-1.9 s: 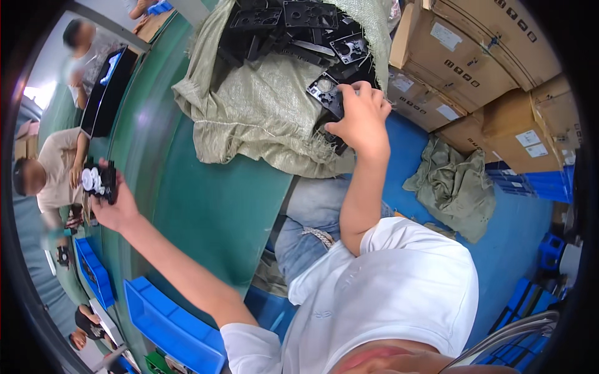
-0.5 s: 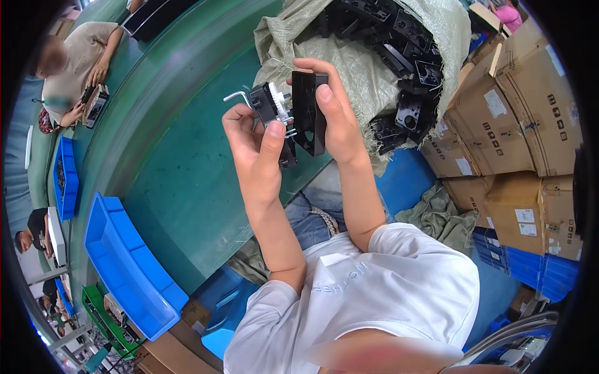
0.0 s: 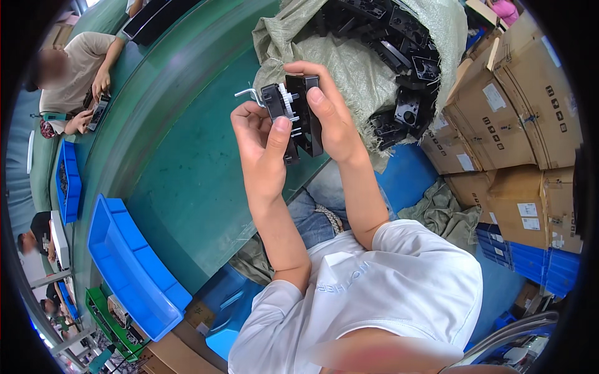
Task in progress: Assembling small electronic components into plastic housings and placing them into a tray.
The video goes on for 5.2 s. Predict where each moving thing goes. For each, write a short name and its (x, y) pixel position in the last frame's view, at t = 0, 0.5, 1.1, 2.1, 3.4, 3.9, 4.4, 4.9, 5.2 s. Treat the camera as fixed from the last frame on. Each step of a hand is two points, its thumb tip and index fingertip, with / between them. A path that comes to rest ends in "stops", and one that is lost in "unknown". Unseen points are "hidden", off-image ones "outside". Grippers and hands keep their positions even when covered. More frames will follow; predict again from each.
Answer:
black gear mechanism with white gears and metal crank: (280, 112) (281, 111) (290, 102) (327, 115) (148, 311) (156, 304) (154, 296) (159, 291) (159, 300)
black plastic housing cover: (305, 112) (304, 114) (307, 110) (336, 107) (151, 309) (158, 299) (158, 290) (163, 290) (164, 297)
left hand: (285, 119)/(261, 104) (285, 116)/(263, 105) (293, 110)/(278, 100) (317, 136)/(309, 108) (168, 284)/(165, 284) (164, 302)/(154, 310) (157, 302)/(149, 295) (153, 297)/(151, 289) (165, 306)/(156, 302)
right hand: (307, 92)/(288, 70) (305, 92)/(284, 75) (301, 87)/(283, 76) (347, 81)/(332, 87) (257, 271)/(238, 270) (244, 241)/(223, 241) (241, 220)/(221, 218) (240, 218)/(220, 214) (238, 214)/(219, 211)

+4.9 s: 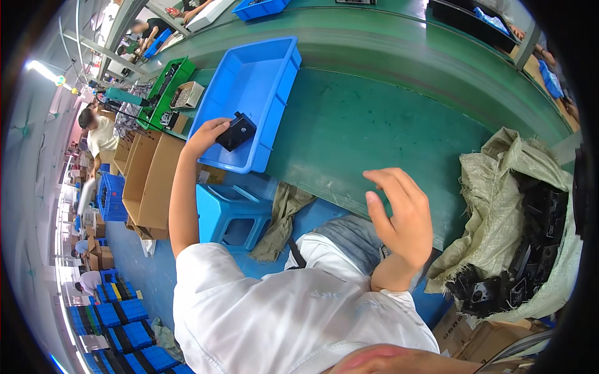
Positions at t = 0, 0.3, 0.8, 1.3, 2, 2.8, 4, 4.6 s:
black gear mechanism with white gears and metal crank: (236, 131) (227, 133) (215, 140) hidden hidden hidden hidden hidden
black plastic housing cover: (238, 134) (231, 136) (220, 145) hidden hidden hidden hidden hidden
black plastic housing cover: (521, 292) (521, 292) (521, 292) (521, 292) (518, 290) (517, 292) (515, 290) (519, 234)
left hand: (226, 126)/(231, 121) (223, 140)/(221, 130) (215, 144)/(205, 136) (249, 136)/(254, 126) (474, 280)/(482, 281) (454, 292)/(473, 289) (451, 284)/(476, 281) (450, 285)/(475, 282)
right hand: (371, 198)/(369, 179) (372, 194)/(369, 176) (370, 188)/(369, 169) (374, 174)/(377, 158) (514, 287)/(528, 284) (466, 304)/(483, 303) (510, 287)/(532, 287) (510, 242)/(533, 233)

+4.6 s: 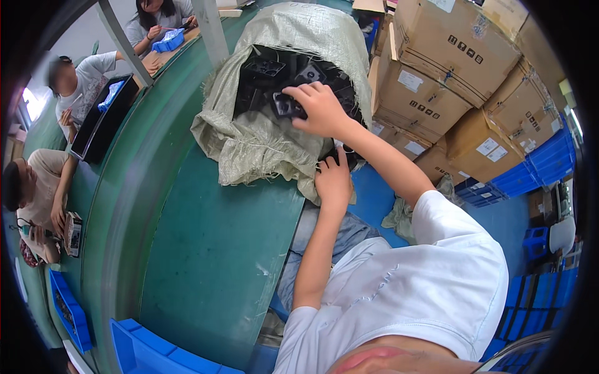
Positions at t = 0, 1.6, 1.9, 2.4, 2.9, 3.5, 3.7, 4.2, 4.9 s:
woven sack of black plastic housings: (285, 103) (287, 103) (287, 101) (299, 95) (280, 112) (285, 105) (284, 105) (286, 109) (282, 113)
left hand: (341, 175)/(336, 149) (345, 178)/(339, 163) (345, 176)/(338, 158) (360, 170)/(353, 151) (347, 182)/(338, 165) (350, 182)/(343, 164) (347, 178)/(338, 163) (345, 172)/(337, 162) (346, 165)/(337, 152)
right hand: (296, 117)/(287, 90) (249, 116)/(243, 102) (251, 97)/(246, 88) (316, 27)/(318, 28) (279, 33)/(282, 40) (283, 21)/(286, 22) (282, 29)/(290, 26) (276, 52)/(281, 48) (299, 160)/(298, 149)

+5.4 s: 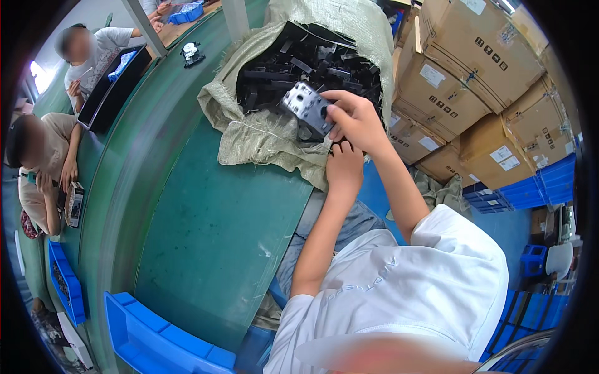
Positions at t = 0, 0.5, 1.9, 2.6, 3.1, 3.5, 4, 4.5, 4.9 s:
black gear mechanism with white gears and metal crank: (192, 55) (192, 55) (149, 112) (128, 147) (235, 190) (240, 190) (244, 182) (244, 182) (239, 177)
black plastic housing cover: (309, 108) (347, 92) (249, 171) (247, 160) (256, 170) (256, 174) (256, 172) (260, 174) (252, 172)
left hand: (354, 159)/(350, 151) (344, 161)/(333, 145) (129, 118)/(135, 121) (109, 153)/(119, 135) (230, 185)/(206, 177) (238, 183)/(206, 177) (244, 177)/(214, 172) (246, 177)/(212, 172) (251, 181)/(219, 168)
right hand: (330, 113)/(323, 100) (338, 112)/(323, 90) (255, 164)/(225, 169) (253, 144)/(224, 152) (261, 164)/(234, 144) (258, 169)/(232, 155) (259, 156)/(230, 157) (260, 154)/(227, 157) (258, 157)/(237, 144)

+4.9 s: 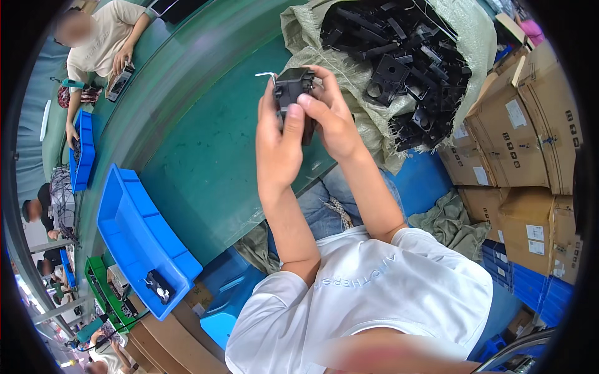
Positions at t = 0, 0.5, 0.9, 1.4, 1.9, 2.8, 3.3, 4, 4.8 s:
black gear mechanism with white gears and metal crank: (289, 96) (311, 100) (141, 241) (161, 256) (166, 271) (173, 274) (163, 275) stops
black plastic housing cover: (304, 98) (321, 95) (146, 237) (164, 250) (171, 267) (178, 270) (169, 273) stops
left hand: (299, 104)/(274, 82) (316, 122)/(296, 100) (157, 242)/(133, 245) (170, 255)/(161, 268) (169, 266)/(165, 286) (164, 279)/(169, 294) (170, 272)/(171, 293) (169, 280)/(146, 293) (165, 288)/(153, 296)
right hand: (317, 85)/(301, 67) (347, 75)/(319, 55) (333, 76)/(309, 72) (323, 79)/(305, 78) stops

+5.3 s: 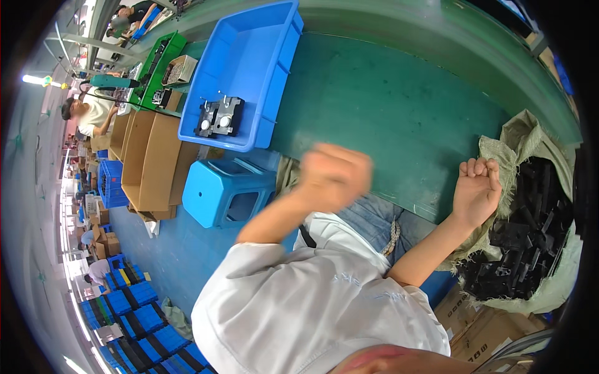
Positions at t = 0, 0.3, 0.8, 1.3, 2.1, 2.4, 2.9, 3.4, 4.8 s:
left hand: (364, 191)/(345, 199) (500, 244)/(514, 215) (486, 233)/(496, 134) (473, 222)/(497, 141) (464, 225)/(504, 187) (479, 192)/(501, 176) (476, 174)/(500, 184) (460, 188)/(502, 196) (456, 143)/(452, 142)
right hand: (492, 176)/(490, 165) (501, 246)/(505, 196) (450, 197)/(460, 164) (441, 190)/(440, 167) (431, 201)/(436, 191) (425, 200)/(432, 189) (408, 188)/(432, 175) (412, 186)/(433, 183) (417, 167)/(423, 128)

